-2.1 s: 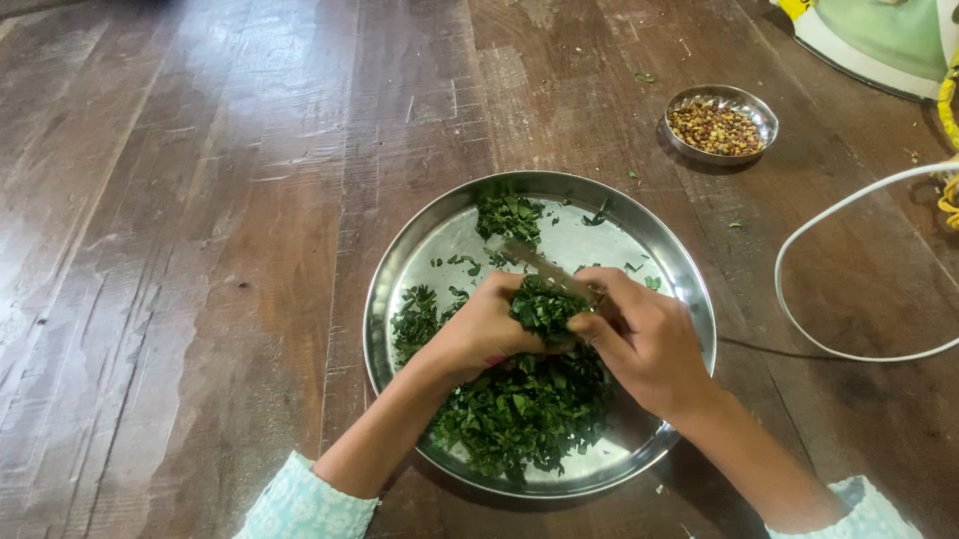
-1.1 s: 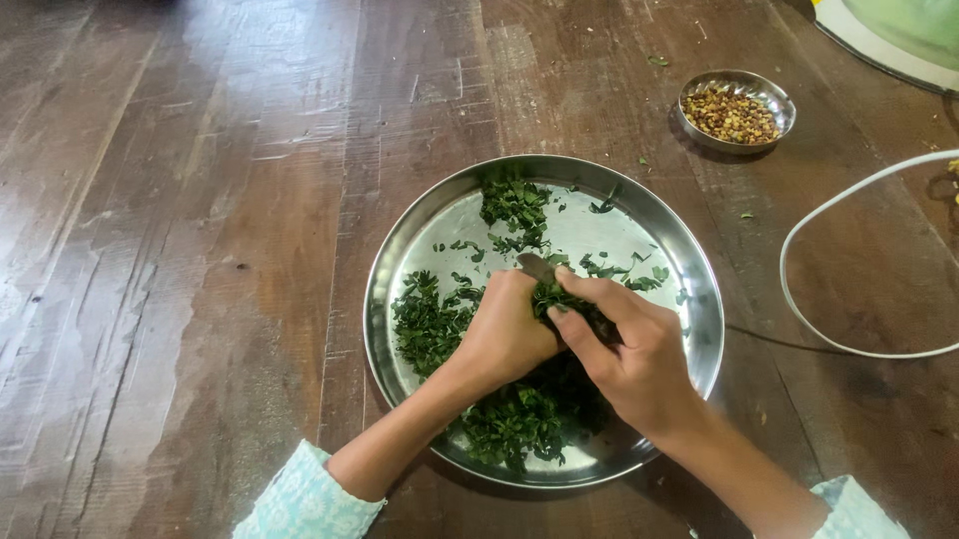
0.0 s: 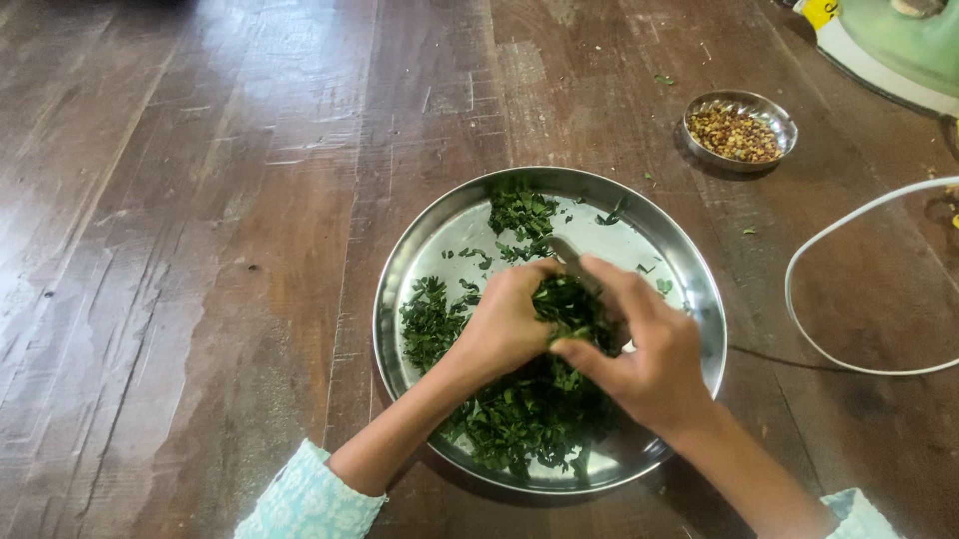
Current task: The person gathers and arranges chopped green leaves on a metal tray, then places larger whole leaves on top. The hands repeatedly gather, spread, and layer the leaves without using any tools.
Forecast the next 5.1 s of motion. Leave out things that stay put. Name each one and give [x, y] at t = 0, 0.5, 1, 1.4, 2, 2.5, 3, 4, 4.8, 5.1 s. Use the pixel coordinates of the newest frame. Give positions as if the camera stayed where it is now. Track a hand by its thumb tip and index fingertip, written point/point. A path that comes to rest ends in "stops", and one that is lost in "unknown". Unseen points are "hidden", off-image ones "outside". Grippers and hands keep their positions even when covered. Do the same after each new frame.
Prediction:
small knife with pink handle: [593, 284] [597, 285] [590, 288] [599, 293] [580, 293] [577, 327] [628, 316] [582, 312] [638, 273] [684, 263]
left hand: [569, 329]/[572, 286] [579, 349]/[544, 211] [580, 349]/[530, 206] [592, 353]/[595, 290] [573, 342]/[567, 329] [564, 355]/[564, 350] [569, 340]/[565, 329] [578, 340]/[591, 324] [572, 325]/[574, 249] [575, 292]/[575, 270]
right hand: [557, 341]/[578, 262] [544, 346]/[591, 253] [567, 316]/[584, 260] [589, 307]/[587, 273] [546, 330]/[569, 267] [565, 342]/[557, 335] [627, 255]/[607, 265] [574, 322]/[566, 312] [641, 287]/[633, 255] [666, 263]/[678, 229]

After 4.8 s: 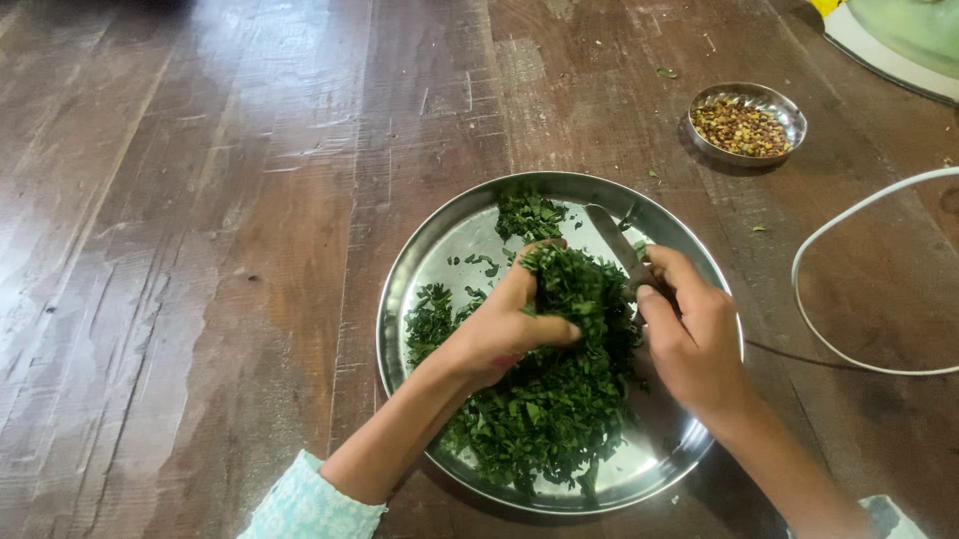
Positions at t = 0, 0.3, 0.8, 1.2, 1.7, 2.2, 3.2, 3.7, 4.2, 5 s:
small knife with pink handle: [641, 275] [689, 266] [656, 268] [646, 274] [607, 300] [599, 301] [618, 286] [626, 275] [595, 290] [582, 288]
pile of chopped green leaves: [554, 359] [549, 354] [537, 341] [548, 340] [549, 343] [553, 345] [559, 336] [558, 340] [552, 330] [544, 321]
left hand: [574, 331]/[574, 252] [577, 297]/[576, 274] [593, 449]/[623, 316] [561, 352]/[573, 310] [579, 312]/[561, 288] [581, 364]/[576, 312] [585, 339]/[578, 305] [578, 326]/[572, 287] [591, 311]/[551, 237] [584, 312]/[586, 308]
right hand: [645, 290]/[636, 257] [670, 266]/[682, 231] [640, 269]/[645, 241] [638, 279]/[642, 245] [568, 352]/[593, 277] [596, 310]/[579, 284] [612, 277]/[598, 270] [612, 286]/[610, 251] [558, 352]/[582, 274] [570, 343]/[580, 265]

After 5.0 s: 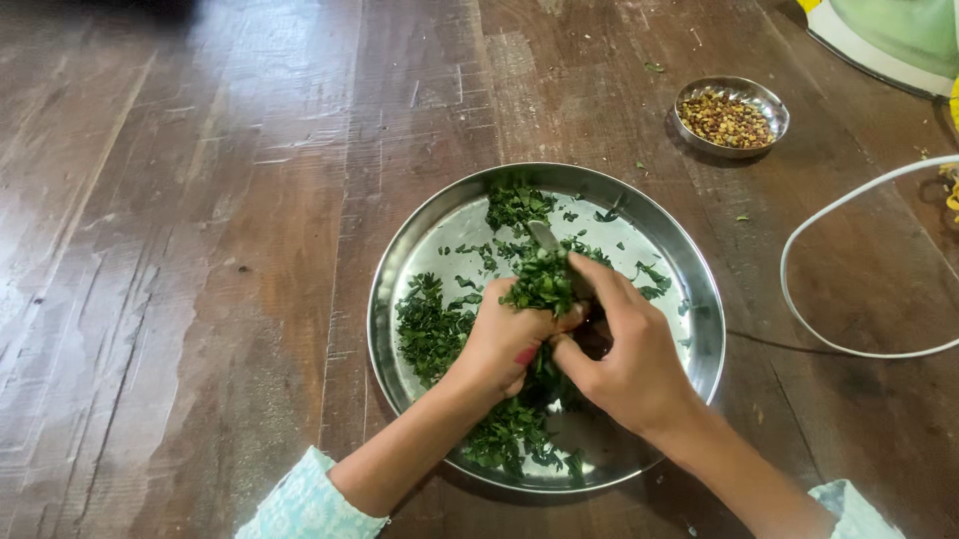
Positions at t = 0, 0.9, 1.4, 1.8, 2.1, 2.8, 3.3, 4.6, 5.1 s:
small knife with pink handle: [578, 281] [572, 298] [580, 296] [604, 258] [590, 274] [588, 292] [585, 307] [585, 286] [577, 307]
left hand: [579, 306]/[582, 302] [552, 308]/[546, 307] [566, 319]/[555, 313] [564, 313]/[556, 305] [574, 321]/[564, 309] [574, 336]/[568, 318] [567, 325]/[564, 307] [576, 325]/[548, 247] [561, 312]/[545, 297]
right hand: [565, 336]/[576, 259] [532, 304]/[574, 301] [546, 289]/[579, 319] [560, 303]/[609, 274] [546, 330]/[573, 258] [551, 315]/[583, 299] [549, 300]/[581, 341] [533, 317]/[589, 294] [533, 314]/[572, 312]

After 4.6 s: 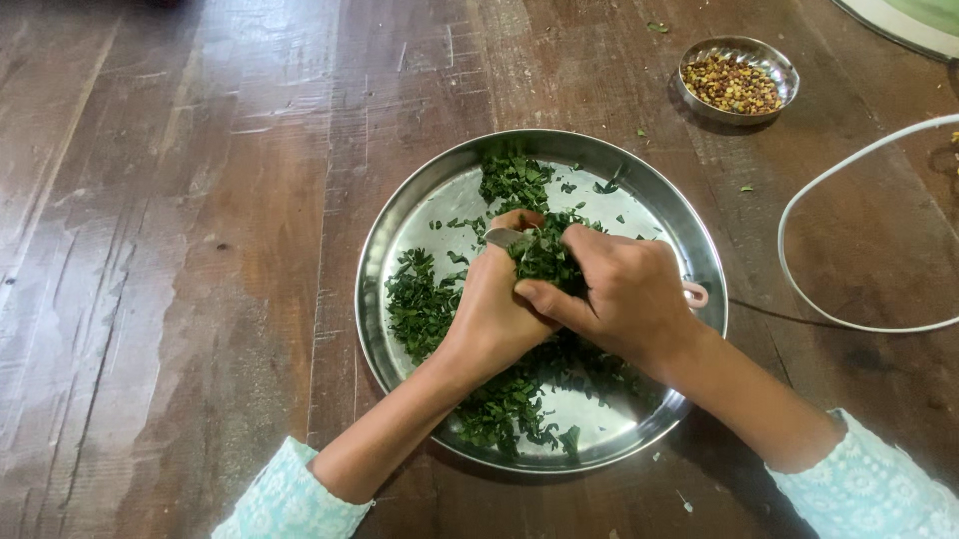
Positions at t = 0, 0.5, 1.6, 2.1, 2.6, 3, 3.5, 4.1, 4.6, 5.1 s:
small knife with pink handle: [577, 260] [568, 284] [627, 195] [605, 199] [565, 232] [579, 220] [583, 225] [591, 220] [586, 228] [663, 217]
left hand: [568, 301]/[539, 220] [553, 288]/[536, 273] [562, 282]/[531, 215] [532, 247]/[526, 220] [539, 251]/[540, 224] [538, 254]/[538, 230] [533, 251]/[535, 230] [552, 266]/[558, 246] [553, 277]/[561, 238] [550, 282]/[573, 265]
right hand: [523, 294]/[582, 269] [523, 290]/[564, 288] [634, 185]/[624, 170] [586, 206]/[584, 171] [558, 235]/[544, 215] [562, 240]/[561, 204] [576, 238]/[559, 213] [588, 228]/[570, 211] [592, 246]/[580, 218] [637, 236]/[641, 194]

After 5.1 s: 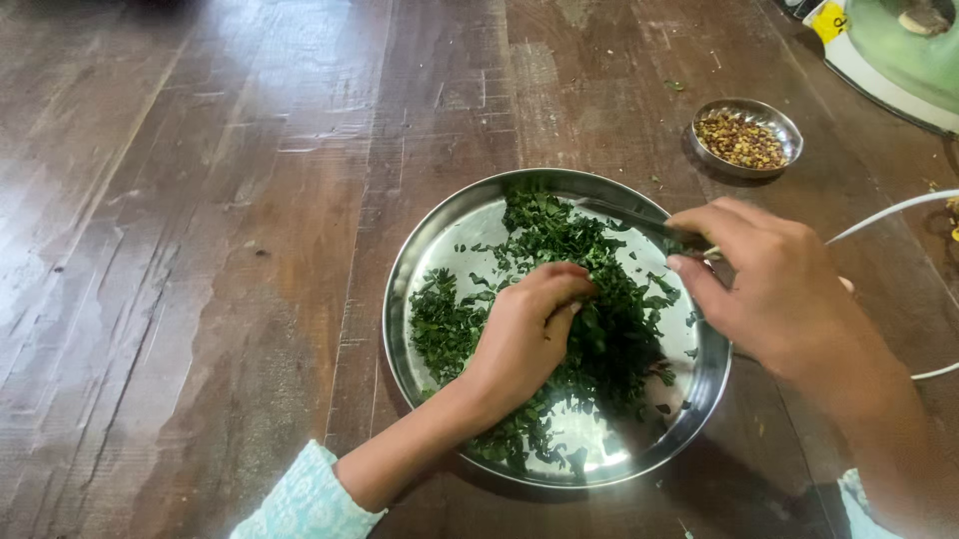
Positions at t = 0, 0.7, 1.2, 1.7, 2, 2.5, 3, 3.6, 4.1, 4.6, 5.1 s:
small knife with pink handle: [697, 243] [668, 251] [714, 222] [743, 244] stops
pile of chopped green leaves: [569, 322] [576, 326] [560, 325] [563, 322] [559, 315] [556, 322] [543, 338] [543, 355] [547, 360] [527, 359] [536, 359]
left hand: [576, 300]/[598, 286] [600, 338]/[559, 267] [570, 304]/[494, 237] [539, 330]/[581, 252] [555, 370]/[547, 251] [543, 325]/[549, 246] [582, 296]/[597, 201] [518, 284]/[516, 267] [508, 281]/[461, 230] [514, 187]/[501, 219] [522, 241]/[526, 216]
right hand: [664, 262]/[669, 225] [659, 263]/[665, 239] [700, 228]/[709, 202] [598, 321]/[574, 268] [630, 308]/[617, 234] [593, 312]/[575, 257] [588, 331]/[592, 207] [631, 338]/[603, 290] [596, 264]/[639, 225] [475, 269]/[472, 260] [572, 214]/[568, 191]

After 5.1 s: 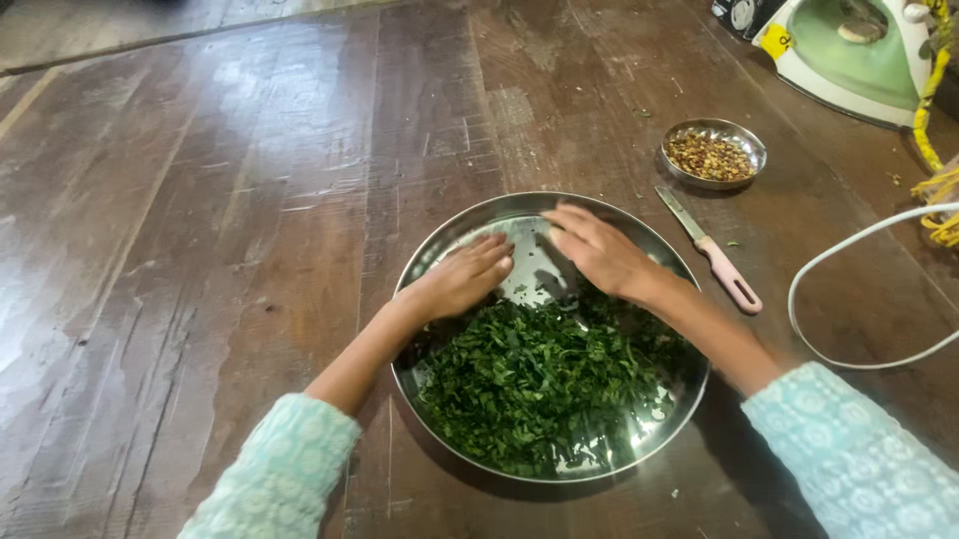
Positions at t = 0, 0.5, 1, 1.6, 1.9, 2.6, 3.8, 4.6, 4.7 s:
pile of chopped green leaves: [536, 374] [554, 388] [540, 389] [522, 395] [533, 409] [534, 345] [552, 326] [570, 344] [572, 344]
large round steel tray: [551, 337] [551, 337] [551, 337] [551, 337] [551, 337] [494, 319] [527, 303] [539, 323] [539, 322]
left hand: [511, 263]/[513, 239] [541, 320]/[521, 273] [510, 313]/[487, 332] [481, 288]/[489, 280] [477, 314]/[470, 301] [481, 320]/[450, 324] [520, 249]/[495, 201] [516, 294]/[488, 252] [520, 296]/[493, 252]
right hand: [553, 233]/[548, 212] [591, 280]/[557, 274] [591, 326]/[609, 335] [576, 375]/[554, 335] [599, 454]/[604, 388] [665, 352]/[650, 336] [580, 463]/[585, 415] [591, 470]/[637, 439] [597, 466]/[642, 438]

